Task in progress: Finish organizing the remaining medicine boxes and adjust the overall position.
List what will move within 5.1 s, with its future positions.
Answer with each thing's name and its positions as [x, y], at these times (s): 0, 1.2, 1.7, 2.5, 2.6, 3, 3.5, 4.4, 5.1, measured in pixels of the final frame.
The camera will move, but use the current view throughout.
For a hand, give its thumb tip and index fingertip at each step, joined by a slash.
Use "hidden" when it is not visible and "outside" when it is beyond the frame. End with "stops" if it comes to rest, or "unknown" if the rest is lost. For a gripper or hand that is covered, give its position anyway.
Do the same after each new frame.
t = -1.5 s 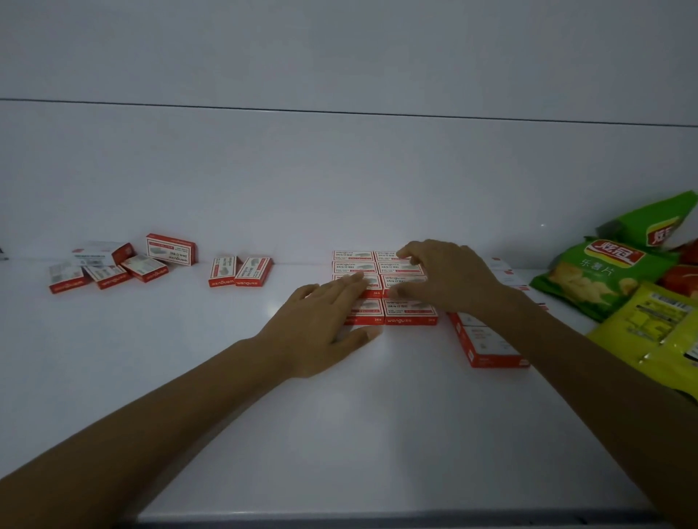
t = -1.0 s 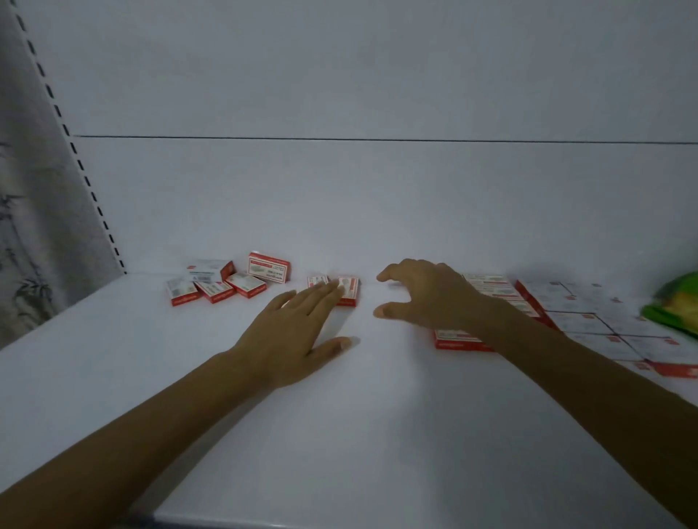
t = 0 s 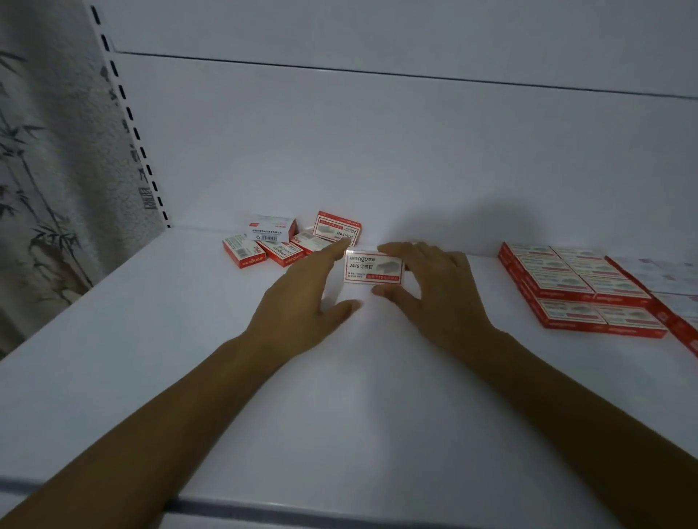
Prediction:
small red and white box: [373, 268] [561, 219] [617, 268] [568, 303] stops
small red and white box: [425, 257] [425, 257] [425, 257] [425, 257] [425, 257] [425, 257] [425, 257] [422, 252] [521, 232]
left hand: [364, 299]/[349, 236] [555, 247]/[551, 171] [636, 341]/[593, 260] [577, 315]/[554, 275] [576, 316]/[551, 273] [575, 315]/[558, 273] [581, 313]/[560, 255] [453, 281]/[428, 241] [522, 224]/[525, 225]
right hand: [374, 282]/[384, 246] [571, 244]/[580, 187] [643, 287]/[623, 245] [588, 313]/[562, 278] [580, 313]/[567, 274] [583, 312]/[569, 273] [609, 287]/[580, 261] [409, 257]/[436, 258] [527, 244]/[527, 225]

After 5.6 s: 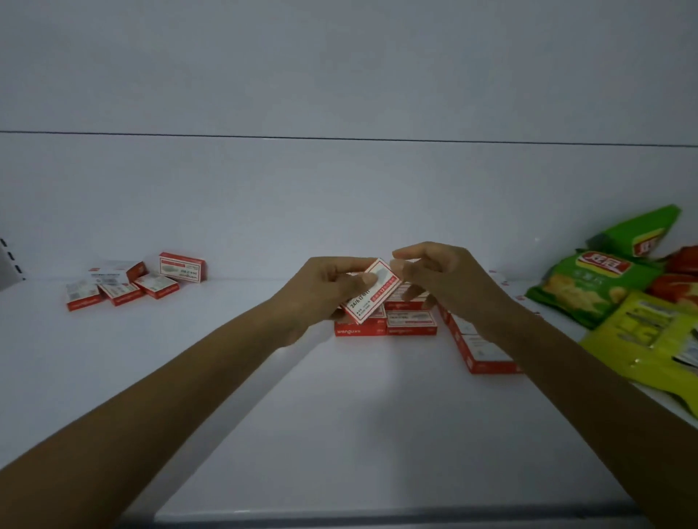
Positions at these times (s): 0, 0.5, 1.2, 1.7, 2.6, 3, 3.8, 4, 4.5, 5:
small red and white box: [371, 290] [420, 262] [425, 280] [411, 310] stops
small red and white box: [156, 285] [156, 285] [156, 285] [156, 285] [156, 285] [156, 285] [156, 285] [156, 285] [149, 283] [180, 317]
left hand: [375, 274]/[385, 263] [385, 257]/[403, 257] [387, 275]/[389, 266] [391, 341]/[380, 292] [389, 338]/[382, 293] [388, 338]/[381, 292] [305, 323]/[301, 262] [202, 328]/[204, 268] [64, 335]/[84, 288] [83, 336]/[102, 286]
right hand: [392, 259]/[390, 255] [438, 246]/[430, 241] [432, 295]/[433, 266] [418, 316]/[415, 287] [408, 319]/[409, 295] [407, 321]/[410, 297] [307, 308]/[314, 262] [212, 311]/[223, 271] [108, 305]/[135, 270] [135, 330]/[179, 303]

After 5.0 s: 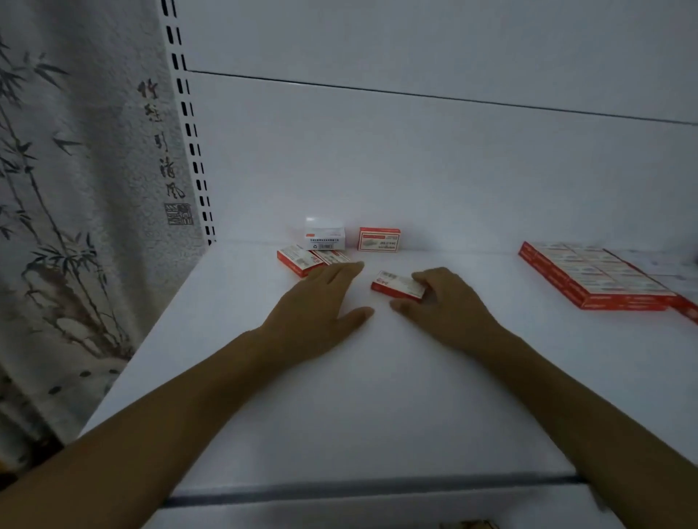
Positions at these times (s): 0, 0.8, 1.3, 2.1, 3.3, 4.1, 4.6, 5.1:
small red and white box: [398, 287] [382, 282] [468, 269] outside [667, 325] [615, 318] stops
left hand: [373, 304]/[366, 254] [377, 286]/[374, 258] [486, 275]/[474, 259] outside [686, 318]/[677, 318] [661, 347]/[619, 316] [664, 339]/[619, 315] [577, 307]/[550, 255]
right hand: [392, 300]/[409, 274] [400, 260]/[375, 281] [513, 266]/[479, 266] outside outside [679, 348]/[638, 308] [682, 337]/[631, 306] [581, 284]/[562, 238]

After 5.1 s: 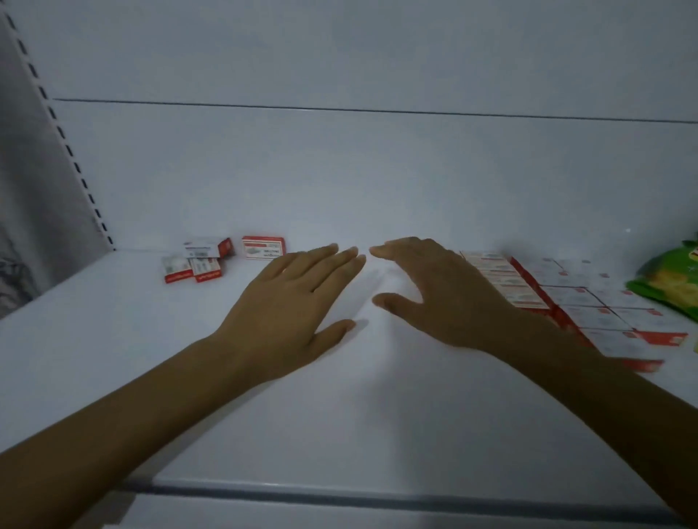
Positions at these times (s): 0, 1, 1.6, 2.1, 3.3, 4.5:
small red and white box: [206, 268] [209, 291] [204, 270] [335, 230] [531, 344] [468, 322]
left hand: [357, 315]/[352, 261] [162, 295]/[167, 249] [154, 286]/[161, 234] [308, 252]/[323, 233] [565, 339]/[552, 264] [470, 338]/[452, 288]
right hand: [373, 290]/[367, 243] [179, 301]/[202, 287] [179, 289]/[187, 249] [311, 256]/[329, 200] [567, 334]/[553, 337] [483, 309]/[501, 307]

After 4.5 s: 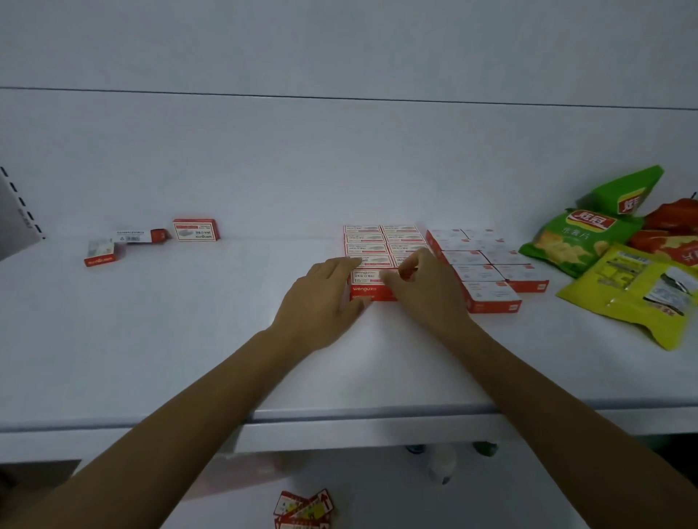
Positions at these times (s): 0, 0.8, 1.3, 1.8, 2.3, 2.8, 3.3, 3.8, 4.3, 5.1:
small red and white box: [100, 253] [100, 253] [100, 253] [100, 253] [109, 252] [110, 275] [172, 256] [276, 235] [376, 243] [452, 288]
left hand: [370, 294]/[358, 252] [358, 284]/[362, 261] [357, 288]/[341, 235] [152, 286]/[141, 235] outside [51, 287]/[54, 233] [145, 267]/[146, 244] [255, 229]/[260, 223] [367, 244]/[357, 237] [443, 296]/[412, 254]
right hand: [384, 269]/[402, 268] [378, 286]/[384, 269] [355, 287]/[365, 240] [159, 282]/[167, 230] [64, 263]/[96, 239] [80, 282]/[92, 262] [160, 236]/[152, 254] [289, 224]/[271, 238] [383, 273]/[410, 216] [452, 308]/[467, 264]

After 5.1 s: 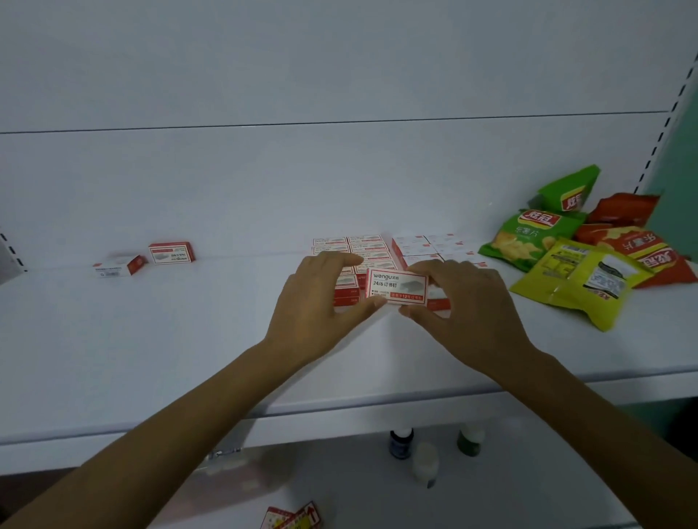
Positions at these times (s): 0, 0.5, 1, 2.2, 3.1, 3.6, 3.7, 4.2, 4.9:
small red and white box: [397, 287] [384, 318] [373, 292] hidden [379, 292] stops
small red and white box: [171, 252] [171, 252] [171, 252] [171, 252] [166, 253] [178, 278] [181, 266] [335, 245] [389, 272]
left hand: [385, 294]/[360, 259] [373, 328]/[360, 293] [368, 326]/[359, 286] [315, 306]/[306, 255] [91, 310]/[102, 256] [134, 286]/[132, 237] [158, 273]/[152, 224] [332, 249]/[339, 240] [368, 290]/[357, 260]
right hand: [397, 305]/[411, 265] [387, 317]/[377, 301] [371, 295]/[372, 289] [321, 272]/[327, 240] [174, 245]/[177, 240] [175, 270]/[179, 258] [179, 263]/[183, 247] [340, 243]/[346, 233] [391, 284]/[398, 256]

